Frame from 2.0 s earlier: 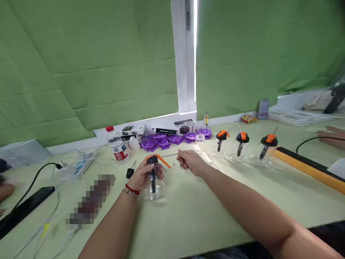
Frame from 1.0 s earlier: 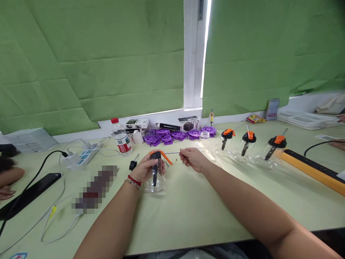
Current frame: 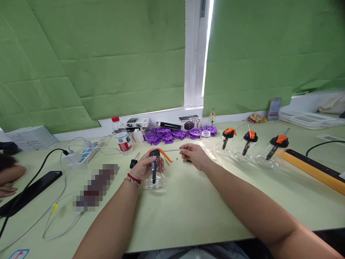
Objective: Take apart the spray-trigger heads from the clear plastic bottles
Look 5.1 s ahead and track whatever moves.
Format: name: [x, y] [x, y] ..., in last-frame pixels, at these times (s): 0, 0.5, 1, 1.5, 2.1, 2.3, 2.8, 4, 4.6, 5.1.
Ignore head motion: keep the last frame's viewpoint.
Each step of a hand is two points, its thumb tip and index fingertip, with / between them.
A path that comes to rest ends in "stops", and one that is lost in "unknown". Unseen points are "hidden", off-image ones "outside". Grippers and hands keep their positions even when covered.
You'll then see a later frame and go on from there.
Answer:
clear plastic bottle: [155, 176] [155, 168] [160, 156] [168, 157] [167, 157] [171, 162] [187, 143] [202, 142] stops
black spray head with orange trigger: [155, 153] [148, 149] [144, 145] [150, 153] [150, 152] [153, 154] [141, 151] [151, 155] [155, 156] [157, 154]
black pump tube: [154, 174] [154, 168] [158, 156] [165, 156] [166, 155] [168, 160] [156, 147] [168, 156] [166, 160] [169, 165]
small brass nozzle tip: [180, 150] hidden hidden hidden hidden hidden [177, 161] stops
left hand: [157, 157]/[160, 153] [152, 151]/[152, 148] [140, 144]/[149, 144] [150, 143]/[152, 156] [148, 144]/[153, 156] [151, 145]/[154, 158] [137, 143]/[143, 153] [150, 145]/[154, 157] [154, 145]/[155, 157] [163, 152]/[163, 149]
right hand: [180, 149]/[180, 149] [181, 163]/[180, 166] [169, 158]/[164, 164] [172, 165]/[172, 146] [174, 168]/[170, 145] [175, 156]/[171, 149] [189, 151]/[183, 144] [198, 151]/[208, 141] [175, 167]/[170, 158] [171, 170]/[177, 177]

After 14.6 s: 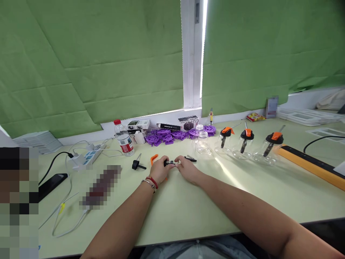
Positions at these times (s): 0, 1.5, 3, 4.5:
black spray head with orange trigger: [164, 163] [152, 161] [151, 164] [159, 167]
black pump tube: [171, 163] [162, 167] [165, 170] [184, 172]
small metal spring: hidden hidden [157, 169] [176, 172]
left hand: [173, 165]/[170, 162] [158, 158]/[156, 161] [156, 157]/[153, 160] [166, 161]/[163, 168]
right hand: [177, 164]/[175, 162] [168, 168]/[170, 172] [172, 172]/[170, 168] [189, 174]/[190, 175]

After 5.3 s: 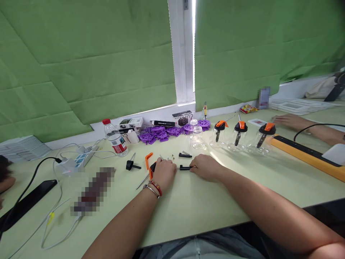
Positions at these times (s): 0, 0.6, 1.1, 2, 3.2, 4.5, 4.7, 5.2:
black pump tube: [185, 168] [183, 160] stops
small metal spring: [175, 169] [178, 169] [176, 169] [188, 150] hidden hidden hidden hidden
right hand: [192, 168]/[193, 171] [187, 161]/[191, 164] [181, 169]/[181, 170] [190, 152]/[188, 154] [192, 157]/[185, 155] [184, 150]/[181, 146] stops

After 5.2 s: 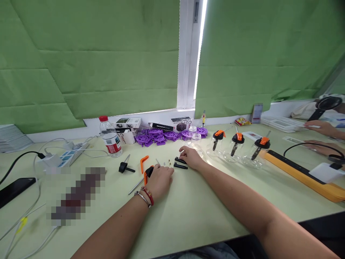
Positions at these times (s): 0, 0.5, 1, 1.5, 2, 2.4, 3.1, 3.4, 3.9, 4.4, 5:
right hand: [181, 157]/[179, 153] [191, 150]/[186, 146] [186, 156]/[184, 157] [182, 162]/[182, 159] [182, 162]/[178, 160] [183, 164]/[180, 163] [181, 159]/[180, 160] [182, 162]/[182, 166] [180, 159]/[180, 158] [179, 164]/[179, 162] [182, 162]/[182, 162]

